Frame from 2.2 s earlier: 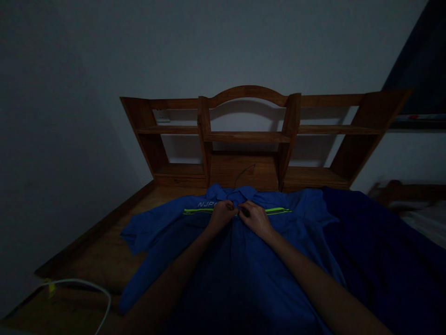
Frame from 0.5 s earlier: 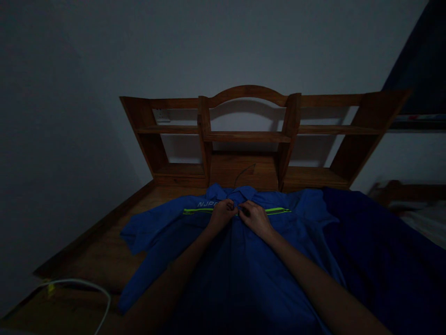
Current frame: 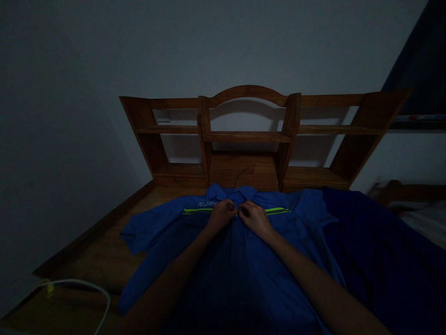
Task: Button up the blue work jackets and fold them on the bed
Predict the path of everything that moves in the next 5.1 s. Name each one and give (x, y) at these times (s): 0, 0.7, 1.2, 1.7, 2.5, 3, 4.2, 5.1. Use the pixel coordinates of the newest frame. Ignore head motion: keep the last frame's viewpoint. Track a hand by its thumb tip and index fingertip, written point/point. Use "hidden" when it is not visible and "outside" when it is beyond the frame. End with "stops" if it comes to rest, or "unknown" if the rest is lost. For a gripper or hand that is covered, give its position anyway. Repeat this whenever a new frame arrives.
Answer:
blue work jacket with neon stripe: (233, 258) (233, 257) (235, 253) (234, 246) (230, 243) (249, 224) (243, 226) (242, 234)
left hand: (236, 209)/(234, 209) (236, 210)/(232, 211) (236, 210)/(232, 208) (183, 203)/(179, 194) (162, 180)/(164, 182) (197, 166)/(198, 159) (240, 206)/(244, 205) (241, 210)/(245, 205)
right hand: (241, 211)/(238, 207) (240, 212)/(237, 207) (241, 212)/(236, 205) (284, 191)/(283, 187) (300, 183)/(297, 185) (326, 147)/(327, 149) (257, 215)/(250, 216) (255, 214)/(247, 211)

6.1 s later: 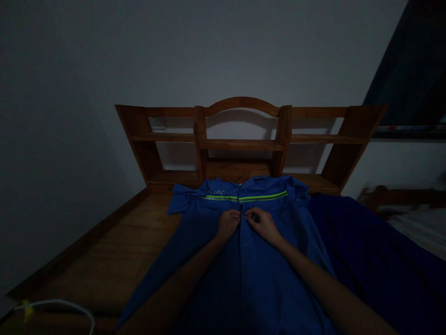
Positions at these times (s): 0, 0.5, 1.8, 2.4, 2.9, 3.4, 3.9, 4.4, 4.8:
blue work jacket with neon stripe: (239, 249) (240, 253) (240, 257) stops

